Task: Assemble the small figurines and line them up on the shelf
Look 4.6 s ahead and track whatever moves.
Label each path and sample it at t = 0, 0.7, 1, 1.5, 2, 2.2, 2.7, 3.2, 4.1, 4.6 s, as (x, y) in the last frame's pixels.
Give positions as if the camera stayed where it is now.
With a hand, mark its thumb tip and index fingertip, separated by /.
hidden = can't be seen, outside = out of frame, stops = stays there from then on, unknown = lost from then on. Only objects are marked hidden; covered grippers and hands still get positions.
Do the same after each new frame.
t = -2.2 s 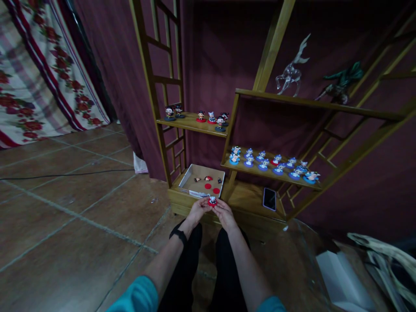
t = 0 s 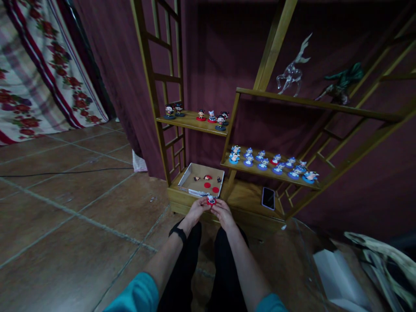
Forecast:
left hand: (212, 207)/(212, 199) (214, 209)/(211, 202) (215, 211)/(212, 203) (214, 207)/(211, 198) (211, 199)/(210, 193) (211, 199)/(208, 193) (212, 201)/(209, 193) (212, 200)/(211, 192) (213, 199)/(211, 192) (212, 199)/(209, 190)
right hand: (214, 206)/(215, 201) (216, 211)/(216, 202) (217, 210)/(217, 203) (217, 206)/(217, 199) (214, 198)/(215, 194) stops

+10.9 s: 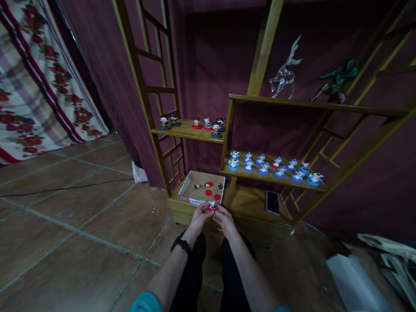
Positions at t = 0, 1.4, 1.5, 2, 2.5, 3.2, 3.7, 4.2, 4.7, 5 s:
small white figurine with red base: (213, 206) (213, 205) (215, 207) (218, 209) (219, 211) (220, 213) (217, 211) (215, 206) stops

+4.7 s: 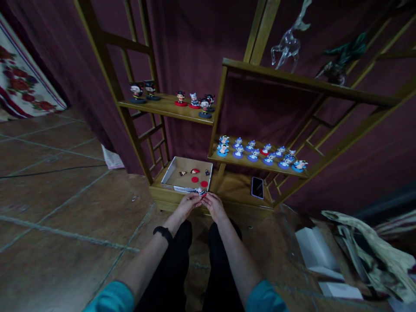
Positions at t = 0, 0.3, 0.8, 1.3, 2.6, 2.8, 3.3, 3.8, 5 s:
left hand: (202, 198)/(201, 197) (201, 198)/(201, 197) (202, 198)/(200, 198) (201, 202)/(200, 194) (199, 199)/(197, 193) (198, 199)/(197, 192) (201, 198)/(199, 192) (198, 195)/(200, 193) (193, 193)/(199, 196)
right hand: (208, 195)/(207, 194) (207, 195)/(207, 195) (207, 197)/(206, 196) (204, 201)/(205, 195) stops

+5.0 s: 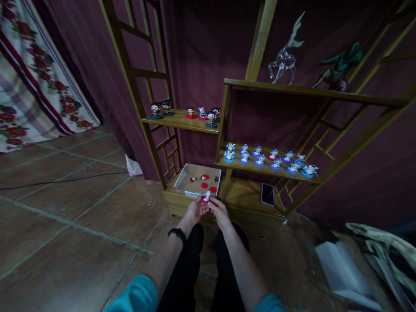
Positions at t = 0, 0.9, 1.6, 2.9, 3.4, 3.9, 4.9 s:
left hand: (202, 197)/(207, 199) (202, 199)/(208, 201) (205, 199)/(207, 198) (207, 203)/(206, 195) stops

